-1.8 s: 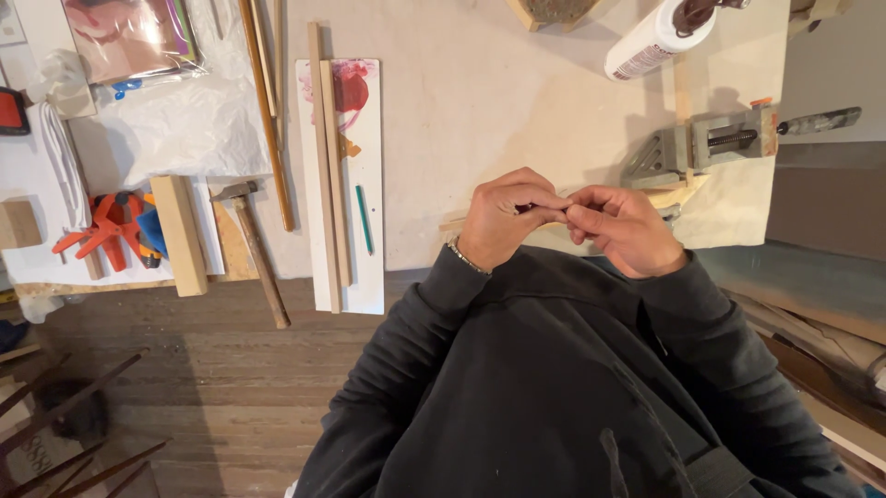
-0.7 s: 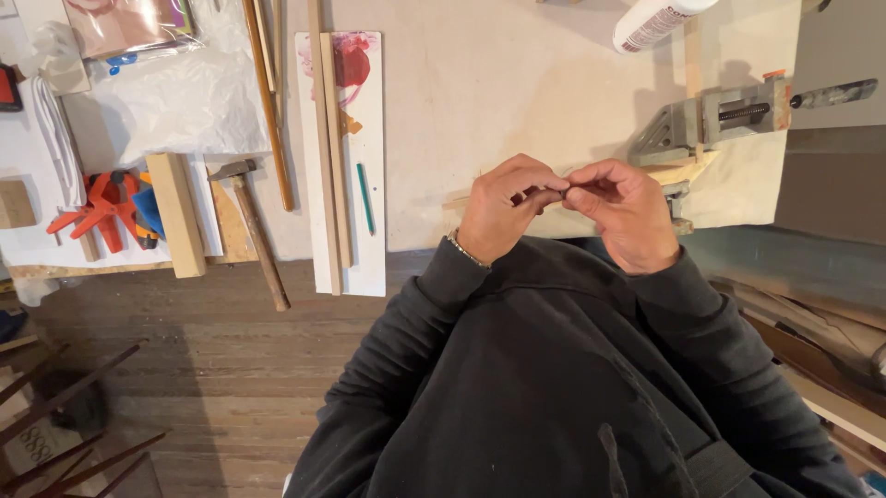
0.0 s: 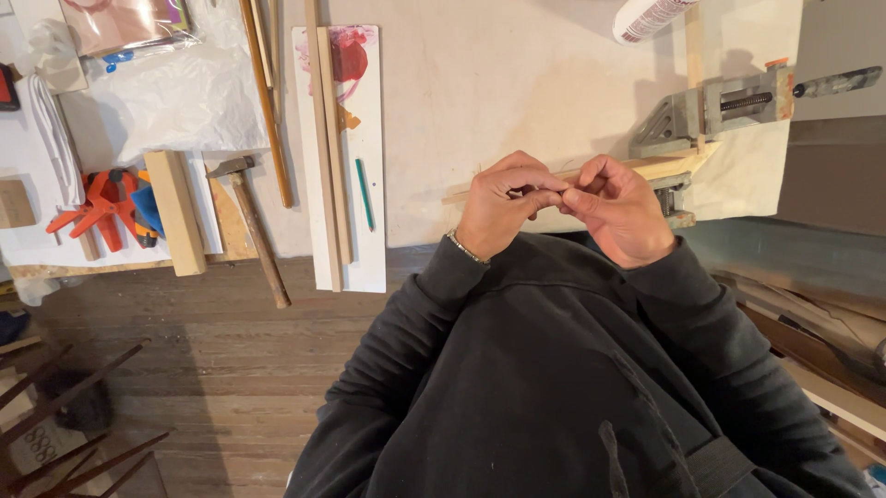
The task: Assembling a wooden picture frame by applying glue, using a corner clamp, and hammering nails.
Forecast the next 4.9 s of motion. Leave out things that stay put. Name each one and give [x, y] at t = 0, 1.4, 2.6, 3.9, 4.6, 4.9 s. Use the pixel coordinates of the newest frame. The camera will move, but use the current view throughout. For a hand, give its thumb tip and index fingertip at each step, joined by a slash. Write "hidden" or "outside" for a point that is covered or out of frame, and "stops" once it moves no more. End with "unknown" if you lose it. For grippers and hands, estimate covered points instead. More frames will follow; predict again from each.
wooden-handled hammer: [255, 227] [255, 227] [255, 227] [255, 227] [255, 227] [234, 215]
strip of small metal nails: [562, 192] [565, 197] [535, 177] [537, 117] stops
left hand: [558, 198]/[560, 185] [559, 201]/[562, 190] [527, 190]/[528, 175] [423, 169]/[420, 171] [287, 275]/[286, 274] [241, 255]/[245, 259]
right hand: [576, 193]/[587, 186] [577, 196]/[586, 187] [540, 180]/[543, 157] [533, 123]/[527, 114] [475, 197]/[477, 188] [429, 219]/[431, 210]

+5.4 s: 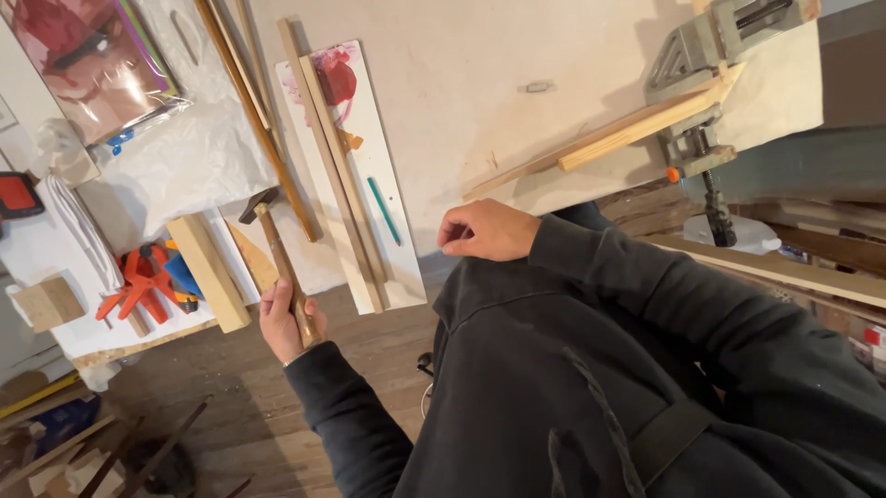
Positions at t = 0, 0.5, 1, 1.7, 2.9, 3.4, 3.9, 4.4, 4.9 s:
wooden-handled hammer: [281, 261] [424, 195] [821, 197] outside outside outside [876, 181] [878, 179] outside
left hand: [277, 283]/[280, 290] [421, 266]/[416, 271] [512, 80]/[506, 77] [838, 160]/[827, 161] [794, 85]/[797, 92] [767, 74]/[771, 79] [761, 77]/[765, 83] [759, 78]/[766, 78] [752, 80]/[758, 81]
right hand: [446, 253]/[445, 244] [419, 130]/[413, 152] [826, 144]/[803, 160] [863, 140]/[839, 159] [866, 140]/[862, 149] [833, 182]/[835, 196] [811, 198]/[826, 215] [813, 199]/[815, 208] [862, 164]/[850, 156]

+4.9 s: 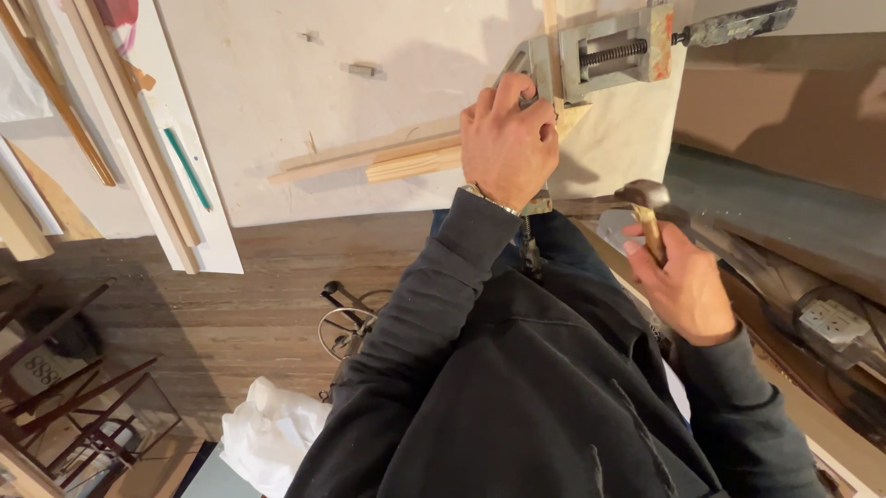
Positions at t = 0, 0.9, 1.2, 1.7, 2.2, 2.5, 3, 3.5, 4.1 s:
wooden-handled hammer: [658, 255] [632, 228] [607, 197] [605, 184] [722, 207] [704, 258] [662, 204] [630, 224] [621, 217]
left hand: [543, 124]/[544, 128] [542, 125]/[545, 125] [543, 122]/[544, 119] [540, 119]/[542, 114] [539, 147]/[537, 107] [503, 189]/[505, 120] [524, 139]/[518, 90] [469, 127]/[477, 101] [457, 119]/[460, 118]
right hand: [630, 247]/[633, 231] [618, 241]/[632, 212] [594, 214]/[613, 183] [588, 203]/[606, 173] [678, 239]/[685, 233] [684, 284]/[692, 283] [654, 282]/[680, 255] [634, 297]/[660, 257] [626, 289]/[642, 252]

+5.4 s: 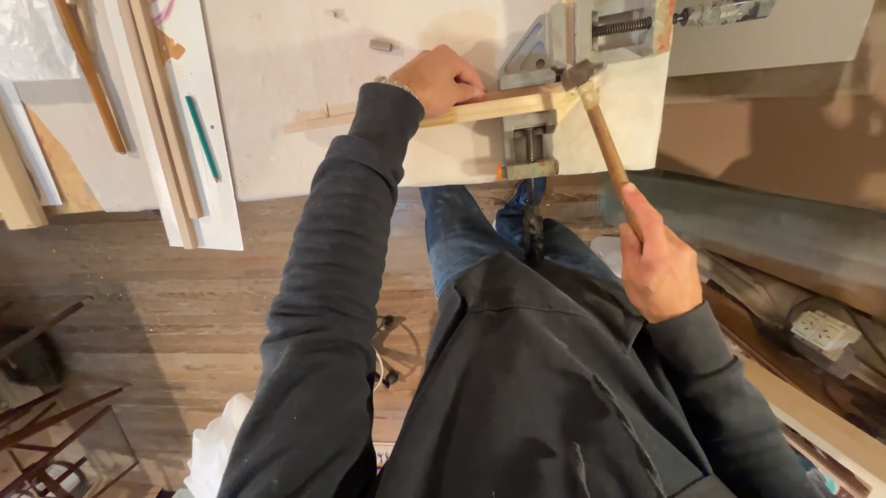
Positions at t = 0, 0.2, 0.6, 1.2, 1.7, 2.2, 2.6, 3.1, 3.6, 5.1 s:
wooden-handled hammer: [612, 159] [635, 156] [643, 155] [655, 158] [657, 156] [649, 158] [638, 164] [631, 163] [628, 165] [657, 162]
right hand: [624, 233]/[634, 191] [637, 237]/[656, 200] [647, 234]/[664, 199] [649, 234]/[676, 200] [651, 233]/[678, 200] [644, 236]/[670, 202] [638, 240]/[660, 206] [636, 239]/[653, 201] [633, 238]/[650, 199] [652, 240]/[667, 207]

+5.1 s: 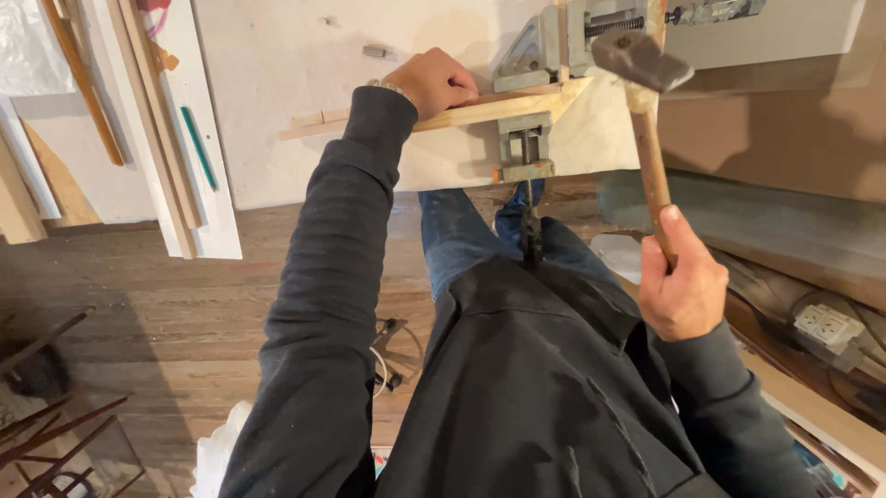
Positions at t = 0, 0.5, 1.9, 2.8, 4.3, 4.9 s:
wooden-handled hammer: [652, 160] [766, 148] [711, 156] [675, 169] [615, 162] [648, 148]
left hand: [469, 96]/[471, 95] [470, 95]/[471, 93] [562, 76]/[551, 73] [334, 160]/[327, 151] [494, 93]/[486, 95] [495, 91]/[480, 95]
right hand: [648, 240]/[663, 206] [715, 242]/[765, 218] [688, 245]/[722, 218] [669, 252]/[697, 214] [629, 235]/[638, 194] [649, 232]/[669, 196]

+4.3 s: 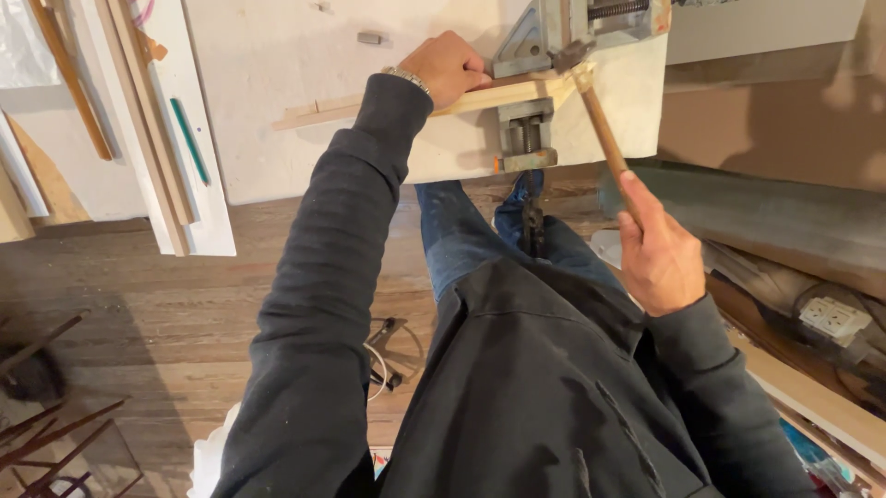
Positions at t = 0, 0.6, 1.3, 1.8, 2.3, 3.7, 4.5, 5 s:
wooden-handled hammer: [608, 142] [640, 127] [601, 140] [614, 136] [615, 143] [241, 22] [233, 64] [233, 64]
gray metal corner clamp: [572, 28] [572, 28] [572, 28] [572, 28] [572, 28] [572, 28] [580, 45] [575, 46]
left hand: [487, 78]/[478, 81] [487, 77]/[473, 81] [486, 75]/[478, 76] [487, 76]/[478, 77] [483, 79]/[474, 80] [260, 44]/outside [462, 196]/[449, 188] [541, 217]/[520, 214]
right hand: [623, 218]/[631, 175] [643, 214]/[663, 176] [619, 216]/[629, 178] [625, 215]/[639, 175] [632, 220]/[645, 179] [524, 225]/[524, 215] [725, 22]/outside [692, 73]/[729, 58]

